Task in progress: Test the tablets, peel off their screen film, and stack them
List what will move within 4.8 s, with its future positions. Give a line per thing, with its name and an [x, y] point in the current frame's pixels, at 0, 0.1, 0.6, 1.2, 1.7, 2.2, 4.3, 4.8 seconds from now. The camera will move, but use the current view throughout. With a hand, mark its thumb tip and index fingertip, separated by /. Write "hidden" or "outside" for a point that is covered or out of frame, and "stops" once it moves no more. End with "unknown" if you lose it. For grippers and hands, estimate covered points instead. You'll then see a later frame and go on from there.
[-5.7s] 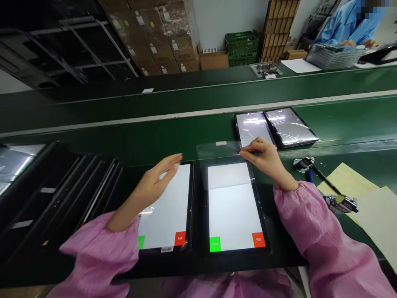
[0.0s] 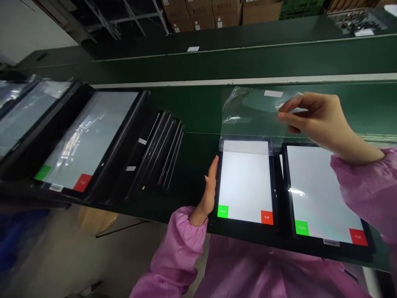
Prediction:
black tablet: [246, 182] [246, 182] [246, 182] [246, 182] [246, 182] [246, 182] [246, 170] [252, 171]
clear screen film: [251, 118] [251, 127] [241, 172] [243, 180] hidden hidden hidden hidden
left hand: [203, 172]/[217, 154] [203, 174]/[218, 153] [194, 176]/[214, 157] [220, 207]/[205, 182] [220, 188]/[208, 169] [206, 169]/[201, 159] [221, 130]/[238, 141] [225, 127]/[236, 139]
right hand: [273, 116]/[283, 116] [271, 128]/[280, 128] [263, 173]/[260, 174] [319, 250]/[293, 233] [330, 228]/[310, 214] [372, 189]/[363, 169] unknown

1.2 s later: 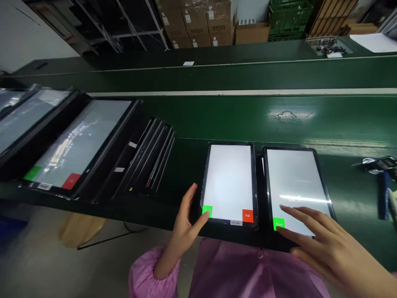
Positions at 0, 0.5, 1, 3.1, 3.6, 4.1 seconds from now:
black tablet: [230, 183] [230, 183] [230, 183] [232, 174] [237, 174] [231, 189]
left hand: [206, 209]/[193, 185] [206, 190]/[196, 173] [192, 172]/[190, 163] [210, 136]/[226, 146] [213, 133]/[224, 145] [211, 205]/[202, 180]
right hand: [292, 244]/[272, 231] [303, 224]/[288, 213] [338, 187]/[328, 169] unknown

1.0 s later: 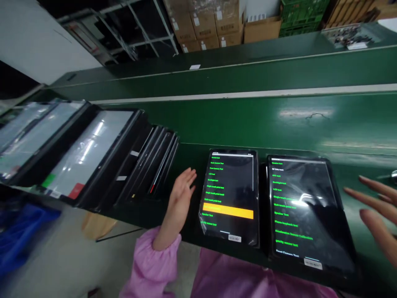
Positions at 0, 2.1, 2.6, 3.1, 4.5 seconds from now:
black tablet: [230, 195] [236, 181] [240, 182] [231, 200] [231, 200]
left hand: [193, 179]/[193, 168] [215, 140]/[231, 151] [217, 138]/[228, 150] [212, 214]/[205, 186] [224, 163]/[227, 158]

